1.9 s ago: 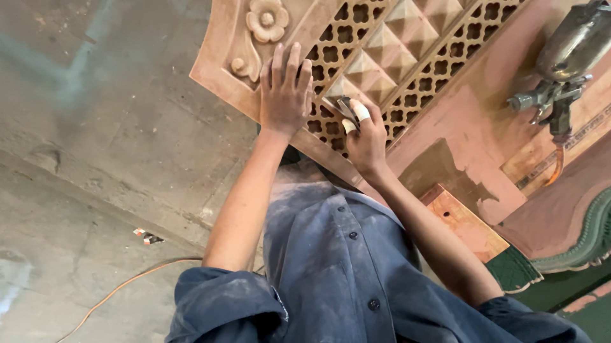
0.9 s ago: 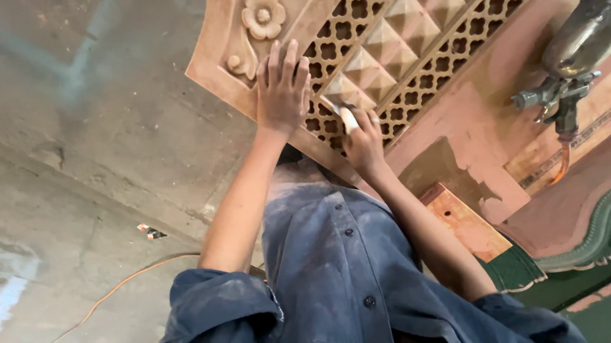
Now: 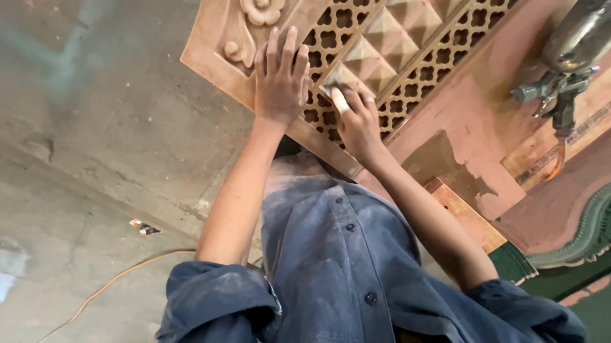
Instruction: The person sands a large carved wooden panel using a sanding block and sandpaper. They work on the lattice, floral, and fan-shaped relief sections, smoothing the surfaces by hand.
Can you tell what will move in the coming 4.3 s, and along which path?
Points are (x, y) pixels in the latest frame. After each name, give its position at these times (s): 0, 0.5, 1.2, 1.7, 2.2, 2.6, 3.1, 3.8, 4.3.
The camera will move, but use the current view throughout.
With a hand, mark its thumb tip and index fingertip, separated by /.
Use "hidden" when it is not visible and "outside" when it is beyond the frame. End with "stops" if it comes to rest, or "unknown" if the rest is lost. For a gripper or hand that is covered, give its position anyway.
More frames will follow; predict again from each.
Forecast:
folded dark grey sandpaper: (340, 91) (376, 126) (363, 106) (387, 109) (366, 114) (364, 95) (355, 79) (416, 47) (301, 82)
metal spray gun with orange hose: (563, 74) (563, 74) (563, 74) (563, 74) (563, 74) (563, 74) outside outside outside
left hand: (304, 68)/(301, 45) (329, 79)/(308, 61) (361, 106)/(370, 94) (384, 107)/(381, 94) (376, 114)/(375, 103) (369, 101)/(364, 90) (368, 74)/(353, 77) (423, 22)/(409, 35) (300, 60)/(295, 68)
right hand: (343, 115)/(335, 90) (385, 119)/(390, 89) (411, 125)/(430, 106) (405, 143)/(433, 120) (405, 159)/(430, 133) (475, 96)/(510, 72) outside outside outside

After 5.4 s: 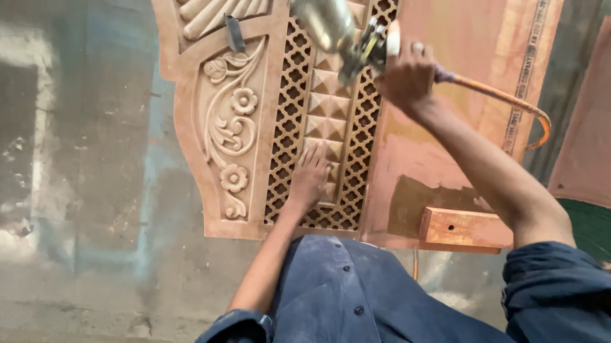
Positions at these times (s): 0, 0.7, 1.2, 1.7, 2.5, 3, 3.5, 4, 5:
folded dark grey sandpaper: hidden hidden hidden (337, 166) (343, 135) (348, 152) (353, 173) (359, 197) (335, 211)
metal spray gun with orange hose: (357, 46) outside (450, 15) (459, 127) (481, 134) stops
left hand: (330, 164)/(327, 162) (344, 145)/(338, 141) (343, 152)/(340, 146) (336, 160)/(335, 160) (345, 138)/(344, 140) (344, 135)/(342, 140) (344, 131)/(342, 135) (354, 185)/(360, 183) (335, 209)/(340, 203)
right hand: (391, 61)/(399, 31) outside (489, 21)/(507, 30) (495, 113)/(498, 118) (421, 165)/(429, 154) (406, 179)/(412, 167) (404, 189)/(411, 176) (371, 198)/(367, 187) (343, 219)/(338, 203)

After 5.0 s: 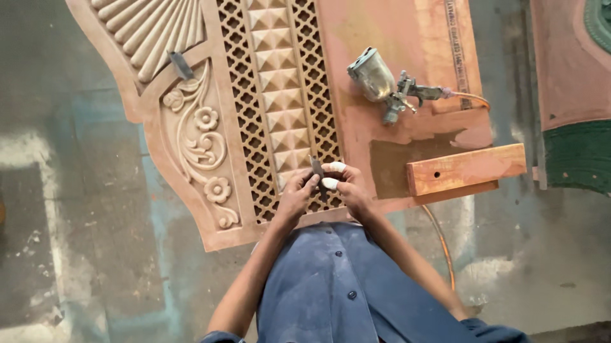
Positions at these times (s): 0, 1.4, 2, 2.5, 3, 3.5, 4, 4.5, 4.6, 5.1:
folded dark grey sandpaper: (318, 177) (313, 149) (320, 140) (320, 140) (321, 137) (323, 146) (323, 139) (328, 121) (326, 108) (331, 134)
left hand: (317, 176)/(322, 171) (314, 152)/(310, 151) (321, 147)/(319, 148) (322, 143)/(320, 140) (319, 146)/(320, 139) (321, 150)/(323, 149) (326, 147)/(325, 141) (327, 132)/(327, 122) (329, 122)/(326, 110) (328, 102)/(328, 93)
right hand: (325, 182)/(318, 170) (371, 150)/(368, 144) (358, 135)/(359, 129) (354, 137)/(354, 133) (354, 140)/(354, 135) stops

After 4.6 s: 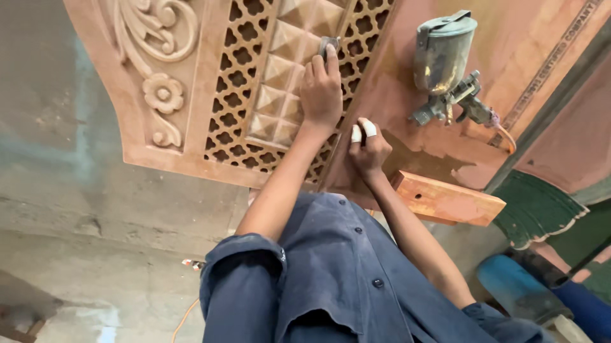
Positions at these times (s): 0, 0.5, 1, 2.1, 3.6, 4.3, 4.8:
folded dark grey sandpaper: (328, 47) (322, 102) (315, 156) (270, 205) (309, 159) (309, 177) (324, 138)
left hand: (327, 74)/(327, 51) (333, 36)/(336, 20) (305, 149)/(307, 143) (268, 207)/(265, 196) (230, 170)/(209, 153) (292, 168)/(284, 149) (328, 140)/(317, 134)
right hand: (357, 125)/(361, 119) (358, 125)/(362, 117) (342, 145)/(337, 136) (292, 200)/(275, 197) (293, 190)/(290, 190) (329, 165)/(322, 146) (335, 138)/(336, 123)

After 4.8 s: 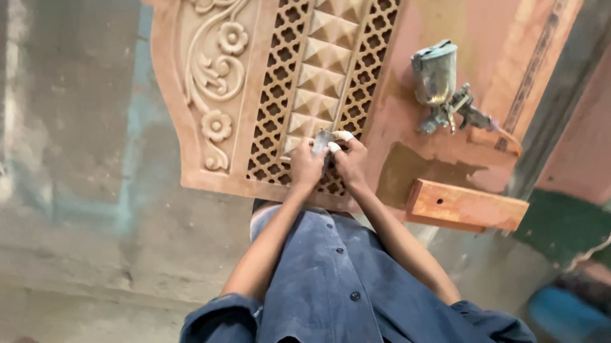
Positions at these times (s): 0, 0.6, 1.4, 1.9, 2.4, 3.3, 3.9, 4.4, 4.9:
folded dark grey sandpaper: (323, 145) (311, 113) (311, 93) hidden hidden (322, 43) (338, 11) hidden hidden
left hand: (326, 147)/(318, 143) (316, 119)/(299, 108) (313, 101)/(311, 107) (319, 54)/(319, 59) unknown
right hand: (331, 144)/(331, 134) (351, 133)/(349, 127) (346, 134)/(345, 127) (353, 102)/(363, 87) (352, 108)/(365, 91) (355, 101)/(366, 84) (361, 100)/(374, 84) (354, 125)/(370, 107) (359, 118)/(374, 101)

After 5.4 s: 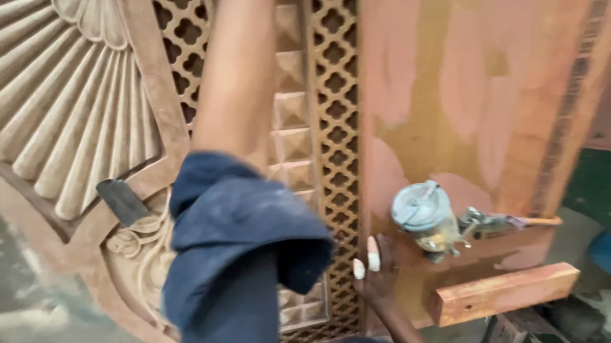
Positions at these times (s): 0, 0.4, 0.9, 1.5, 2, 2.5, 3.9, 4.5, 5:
folded dark grey sandpaper: hidden (317, 189) outside outside outside outside outside (370, 94) outside
left hand: (317, 41)/(322, 45) (314, 183)/(316, 190) outside outside outside outside outside outside outside
right hand: (357, 261)/(371, 242) (357, 270)/(373, 251) (339, 298)/(350, 279) outside outside outside outside (342, 124)/(334, 132) outside

